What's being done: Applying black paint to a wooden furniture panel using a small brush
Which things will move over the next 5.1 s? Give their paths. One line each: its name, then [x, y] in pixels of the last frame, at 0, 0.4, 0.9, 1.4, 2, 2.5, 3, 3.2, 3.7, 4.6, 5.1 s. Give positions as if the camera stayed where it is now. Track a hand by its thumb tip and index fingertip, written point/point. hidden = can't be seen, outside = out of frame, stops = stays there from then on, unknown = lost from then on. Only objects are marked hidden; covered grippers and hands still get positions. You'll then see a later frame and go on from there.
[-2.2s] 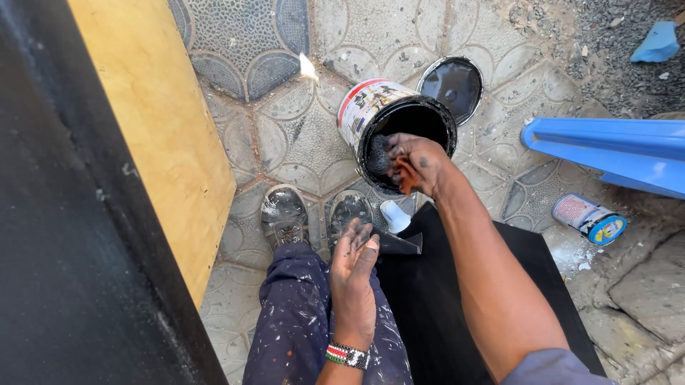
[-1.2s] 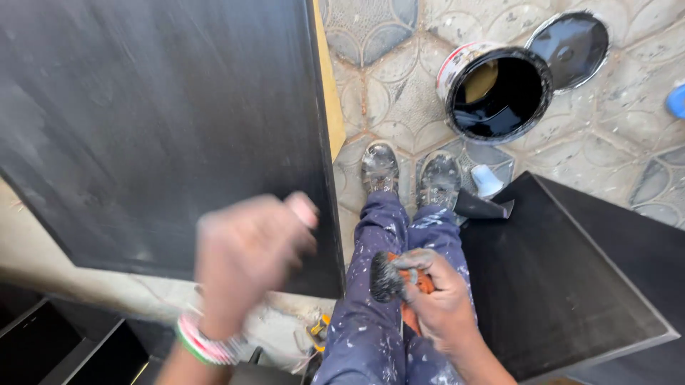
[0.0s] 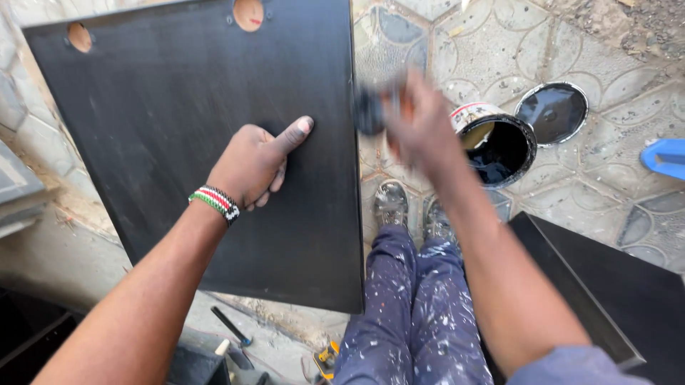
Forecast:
orange cloth pad with black paint-soaked tip: [377, 111] [377, 268] [386, 44] [392, 325] [386, 48] [367, 105] [406, 329] [391, 284] [390, 12] outside [382, 194]
black wooden panel with two hinge holes: [219, 144] [217, 144] [211, 153] [231, 144] [213, 150] [219, 144] [255, 157] [242, 142] [220, 148] [224, 136] [234, 124]
left hand: [306, 121]/[271, 187] [310, 128]/[267, 190] [308, 126]/[271, 194] [313, 100]/[282, 176] [311, 108]/[281, 184] [315, 94]/[282, 169] [318, 99]/[294, 156] [323, 88]/[291, 161] [317, 114]/[279, 187] [314, 107]/[281, 176] [308, 100]/[280, 179]
right hand: [371, 99]/[384, 97] [383, 270]/[376, 258] [381, 32]/[384, 19] [393, 329]/[391, 322] [385, 36]/[387, 37] [364, 112]/[370, 104] [412, 337]/[408, 325] [403, 296]/[395, 285] [392, 5]/outside outside [377, 181]/[364, 180]

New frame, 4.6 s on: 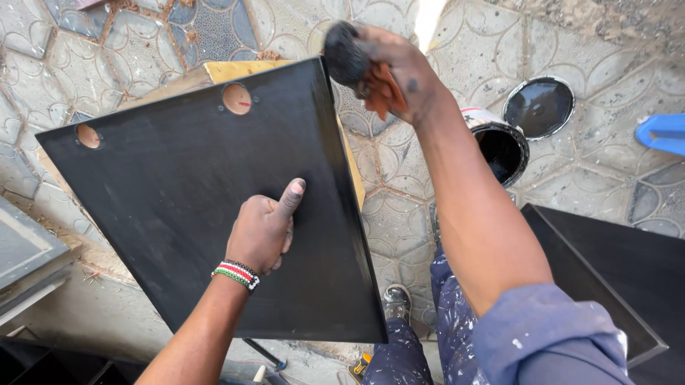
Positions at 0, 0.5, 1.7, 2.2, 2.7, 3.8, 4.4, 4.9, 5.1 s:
orange cloth pad with black paint-soaked tip: [358, 64] [379, 232] [388, 275] [354, 74] [377, 175] [410, 318] [395, 235] [347, 63] [359, 180]
black wooden panel with two hinge holes: [225, 203] [234, 192] [235, 197] [228, 198] [224, 196] [250, 217] [231, 215] [223, 227] [238, 241]
left hand: [298, 178]/[280, 248] [291, 173]/[281, 245] [293, 172]/[284, 241] [299, 180]/[283, 253] [295, 171]/[283, 243] [297, 172]/[291, 231] [301, 178]/[291, 247] [307, 182]/[300, 246] [314, 176]/[310, 233]
right hand: [357, 44]/[334, 38] [371, 222]/[359, 222] [375, 260]/[361, 261] [338, 46]/[329, 72] [370, 173]/[377, 167] [405, 311]/[412, 313] [377, 220]/[375, 235] [339, 84]/[345, 75] [359, 184]/[359, 179]

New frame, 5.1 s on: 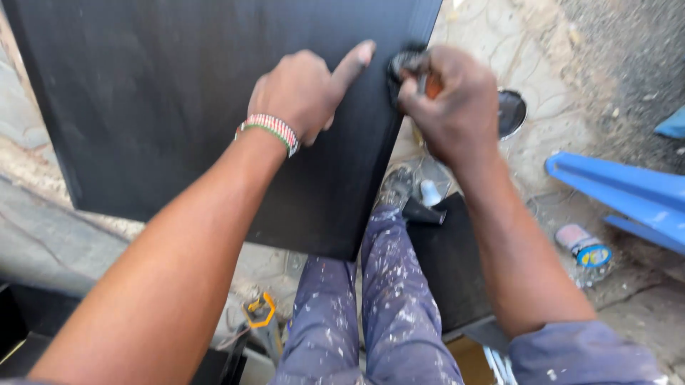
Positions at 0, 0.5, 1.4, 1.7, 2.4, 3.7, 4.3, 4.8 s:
orange cloth pad with black paint-soaked tip: [412, 77] [366, 298] [352, 271] [379, 272] [455, 111] [469, 150] [457, 162] [465, 170]
black wooden panel with two hinge holes: [214, 102] [227, 140] [312, 77] [295, 98] [297, 155] stops
left hand: [367, 48]/[320, 123] [349, 85]/[333, 134] [214, 207]/[218, 193] [246, 237]/[238, 219] [351, 227]/[368, 206] [441, 224]/[438, 213] [443, 222]/[443, 216] [431, 226]/[434, 217]
right hand: [410, 81]/[413, 76] [364, 301]/[370, 305] [370, 242]/[346, 257] [402, 252]/[389, 255] [466, 77]/[445, 93] [480, 145]/[472, 145] [464, 151]/[454, 156] [470, 153]/[463, 156]

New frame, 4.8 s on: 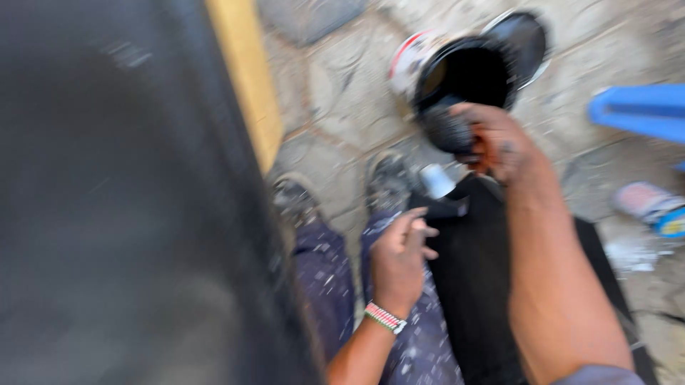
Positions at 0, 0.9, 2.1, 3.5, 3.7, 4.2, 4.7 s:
orange cloth pad with black paint-soaked tip: [455, 134] [274, 193] [326, 323] [274, 92] outside [242, 17] [372, 315]
black wooden panel with two hinge holes: [128, 203] outside outside outside outside outside [29, 149]
left hand: [417, 228]/[421, 212] [94, 52]/[79, 199] outside/[11, 131] outside/[44, 155] outside/[69, 154] outside/[63, 122] outside/[117, 99]
right hand: [458, 109]/[450, 114] [274, 201]/[271, 176] [332, 332]/[319, 314] [274, 75]/[287, 80] outside [260, 47]/[255, 25] [369, 312]/[376, 284]

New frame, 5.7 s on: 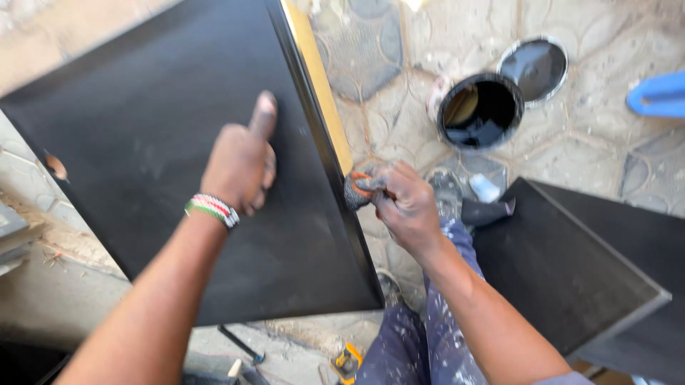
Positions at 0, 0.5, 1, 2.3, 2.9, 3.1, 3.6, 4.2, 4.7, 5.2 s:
orange cloth pad with black paint-soaked tip: [360, 189] outside [309, 50] [379, 253] [405, 266] [397, 256] [400, 308] [326, 309] [403, 360] [466, 314]
black wooden panel with two hinge holes: [203, 166] [198, 179] [198, 175] [198, 174] [215, 181] [225, 186] [258, 176] [318, 131] [299, 166] [253, 145]
left hand: [265, 93]/[260, 177] [265, 114]/[254, 194] [267, 112]/[258, 190] [254, 93]/[255, 173] [252, 114]/[256, 186] [263, 133]/[272, 198] [254, 236]/[276, 258] [215, 260]/[217, 244] [239, 315]/[238, 289] [307, 328]/[302, 326]
right hand: [367, 190]/[362, 187] outside [285, 33]/[281, 47] [370, 244]/[364, 251] [398, 250]/[396, 252] [393, 243]/[387, 243] [396, 299]/[379, 284] [333, 300]/[320, 286] [412, 341]/[391, 309] [501, 312]/[458, 272]

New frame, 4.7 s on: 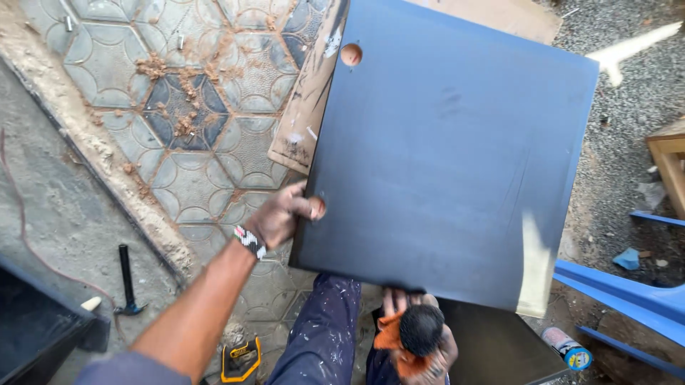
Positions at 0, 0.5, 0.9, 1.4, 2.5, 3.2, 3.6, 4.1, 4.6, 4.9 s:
orange cloth pad with black paint-soaked tip: [413, 334] [536, 300] [532, 264] [490, 262] [478, 255] [490, 270] [493, 279] [493, 277] [495, 261] [496, 264]
black wooden panel with two hinge holes: [444, 155] [467, 121] [419, 109] [372, 158] stops
large open can of black paint: [489, 210] [489, 210] [489, 210] [489, 210] [489, 210] [489, 210] [472, 238] [473, 244] [471, 235] [472, 235]
left hand: [314, 218]/[323, 198] [402, 260]/[396, 257] [408, 252]/[393, 255] [431, 303]/[431, 307] [453, 256]/[435, 252] [451, 255]/[434, 252] [451, 252]/[423, 240] [477, 243]/[448, 228] [456, 247]/[432, 238] [455, 248]/[434, 236]
right hand: [436, 320]/[423, 291] [569, 302]/[548, 273] [555, 253]/[546, 244] [499, 255]/[494, 252] [485, 253]/[483, 251] [500, 267]/[498, 267] [486, 276]/[497, 281] [497, 268]/[498, 266] [497, 259]/[495, 253] [496, 265]/[494, 260]

